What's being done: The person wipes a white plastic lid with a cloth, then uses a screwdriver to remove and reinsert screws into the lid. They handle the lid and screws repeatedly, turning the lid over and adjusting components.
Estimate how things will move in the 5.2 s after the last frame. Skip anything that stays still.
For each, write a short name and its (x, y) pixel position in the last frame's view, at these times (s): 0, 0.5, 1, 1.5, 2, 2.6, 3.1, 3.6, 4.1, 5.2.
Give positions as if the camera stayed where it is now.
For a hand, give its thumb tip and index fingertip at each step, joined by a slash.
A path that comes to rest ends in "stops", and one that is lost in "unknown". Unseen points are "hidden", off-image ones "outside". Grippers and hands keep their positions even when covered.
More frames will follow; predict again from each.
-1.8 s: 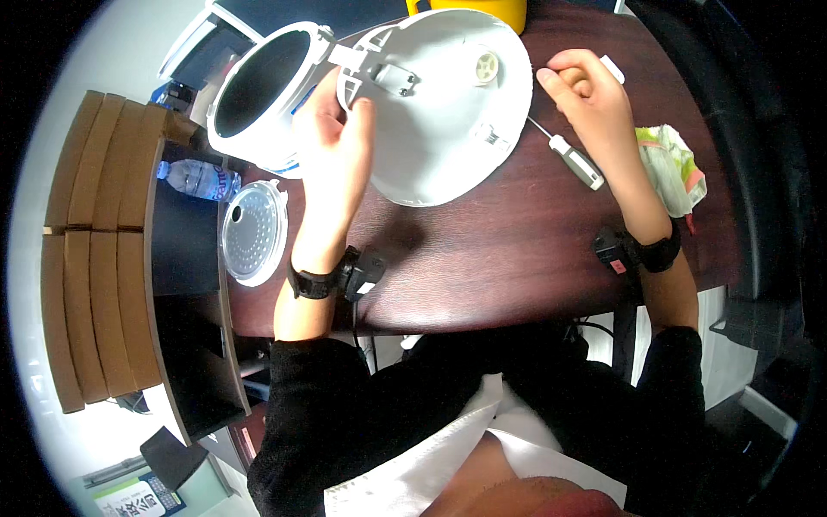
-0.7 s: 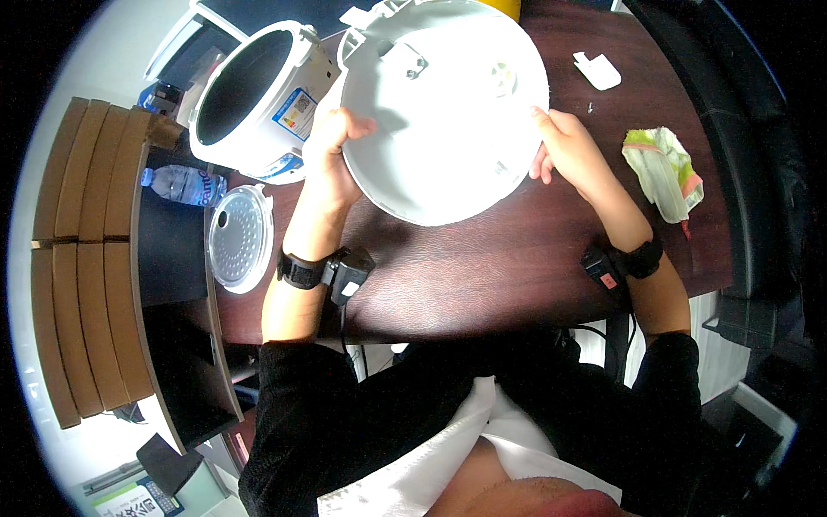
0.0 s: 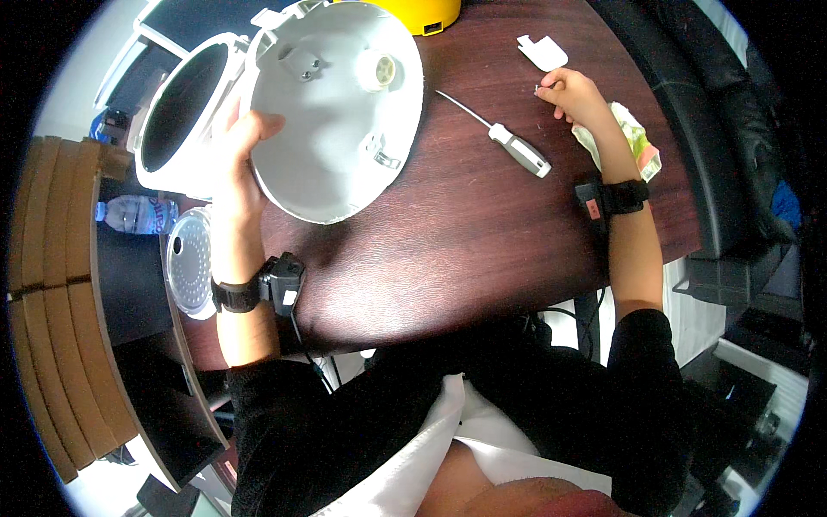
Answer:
white round plastic lid: (336, 110) (342, 119) (327, 144) (325, 152) (320, 154) (316, 155) (326, 149) stops
small silver screw: (538, 87) (543, 87) (437, 132) (386, 155) stops
left hand: (265, 115)/(282, 76) (288, 113)/(308, 70) (258, 172)/(268, 134) (272, 187)/(281, 156) (273, 180)/(274, 139) (281, 176)/(278, 131) (282, 187)/(278, 147) (279, 176)/(284, 130) stops
right hand: (540, 90)/(544, 88) (544, 84)/(551, 93) (449, 128)/(446, 130) (394, 157)/(394, 153) (396, 156)/(398, 151) (394, 153)/(407, 148) (391, 157)/(405, 152) (392, 155)/(406, 152) (391, 155)/(403, 149) (387, 153)/(411, 152)

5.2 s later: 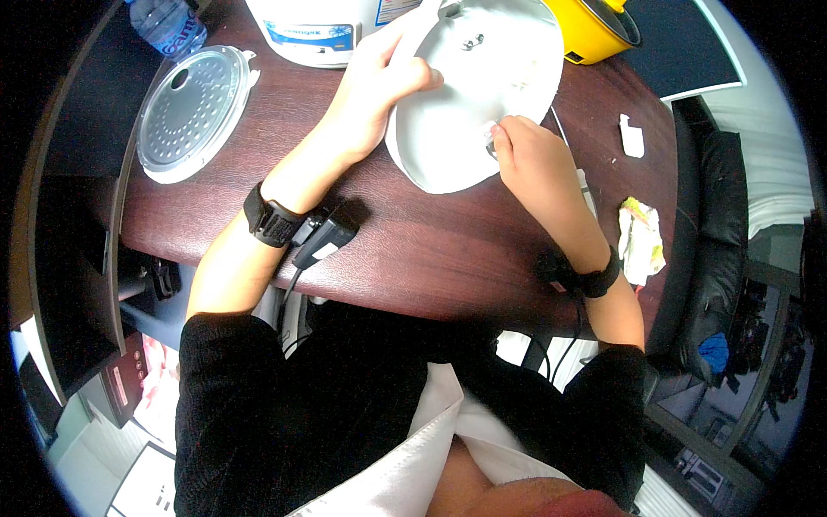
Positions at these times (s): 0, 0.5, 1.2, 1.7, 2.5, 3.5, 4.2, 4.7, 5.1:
white round plastic lid: (474, 87) (473, 86) (476, 89) (475, 89) (476, 89) (484, 96) (484, 103) stops
left hand: (419, 72)/(437, 35) (418, 70)/(436, 37) (420, 76)/(436, 42) (416, 76)/(433, 43) (417, 79)/(434, 40) (436, 77)/(453, 34) (429, 91)/(448, 45) (434, 81)/(454, 49) (429, 90)/(450, 50)
right hand: (494, 128)/(507, 141) (503, 131)/(512, 138) (501, 133)/(507, 138) (497, 126)/(487, 139) (493, 130)/(488, 144) (498, 129)/(493, 148) (616, 164)/(614, 154) (616, 168)/(615, 160) (618, 168)/(616, 162)

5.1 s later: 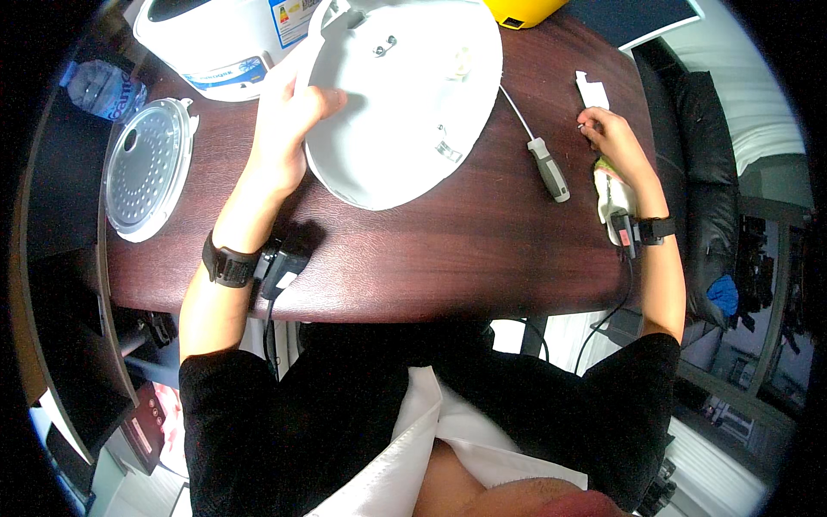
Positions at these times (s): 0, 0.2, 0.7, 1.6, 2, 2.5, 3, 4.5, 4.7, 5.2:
small silver screw: (580, 127) (580, 127) (580, 127) (534, 120) (436, 142) (436, 137) (436, 140) (429, 138) stops
right hand: (586, 130)/(583, 123) (587, 128)/(587, 123) (591, 129)/(596, 127) (539, 125)/(539, 122) (444, 146)/(447, 140) (445, 138)/(451, 132) (445, 146)/(450, 139) (434, 137)/(449, 150) (441, 127)/(435, 161) (439, 134)/(449, 132)

